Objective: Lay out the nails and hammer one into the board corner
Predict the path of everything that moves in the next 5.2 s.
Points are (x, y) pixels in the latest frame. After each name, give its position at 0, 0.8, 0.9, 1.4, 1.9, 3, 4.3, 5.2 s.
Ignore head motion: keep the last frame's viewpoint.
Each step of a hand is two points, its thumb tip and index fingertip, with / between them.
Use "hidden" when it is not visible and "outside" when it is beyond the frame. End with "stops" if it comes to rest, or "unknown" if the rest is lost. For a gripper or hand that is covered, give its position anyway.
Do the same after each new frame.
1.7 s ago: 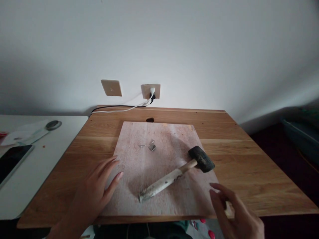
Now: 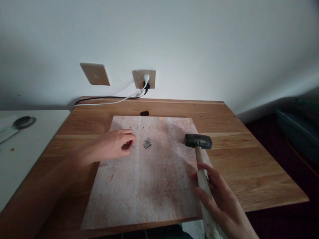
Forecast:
black rubber mallet with pale wooden handle: (201, 169) (197, 163) (201, 160) (206, 162) (206, 160) (204, 159) (210, 156) (210, 156)
small metal nail: (134, 145) (170, 126) (172, 127) (173, 126) (173, 125) (181, 126) stops
left hand: (126, 146)/(128, 149) (163, 130)/(165, 131) (167, 128)/(169, 128) (171, 125)/(171, 124) (172, 125)/(173, 124) (179, 126)/(182, 127) (182, 127)/(181, 129) (182, 128)/(179, 126)
right hand: (196, 187)/(196, 165) (194, 165)/(192, 156) (196, 163)/(195, 156) (199, 162)/(200, 160) (197, 158)/(198, 158) (197, 156)/(199, 149) (199, 144)/(200, 143) (199, 144)/(200, 143)

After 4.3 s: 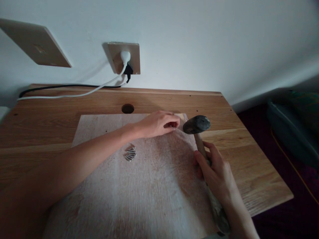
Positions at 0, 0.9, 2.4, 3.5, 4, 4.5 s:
left hand: (174, 128)/(174, 130) (175, 129)/(172, 126) (172, 127)/(174, 129) (168, 127)/(168, 126) stops

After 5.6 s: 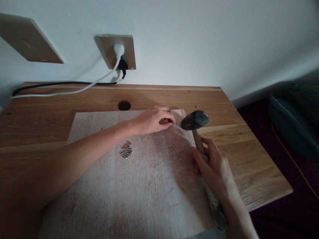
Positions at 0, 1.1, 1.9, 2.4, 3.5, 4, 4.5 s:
black rubber mallet with pale wooden handle: (204, 157) (206, 159) (192, 166) (191, 167) (188, 169) (190, 169) (191, 169)
right hand: (193, 147)/(193, 143) (191, 138)/(189, 138) (179, 143)/(179, 141) (178, 143)/(178, 142) stops

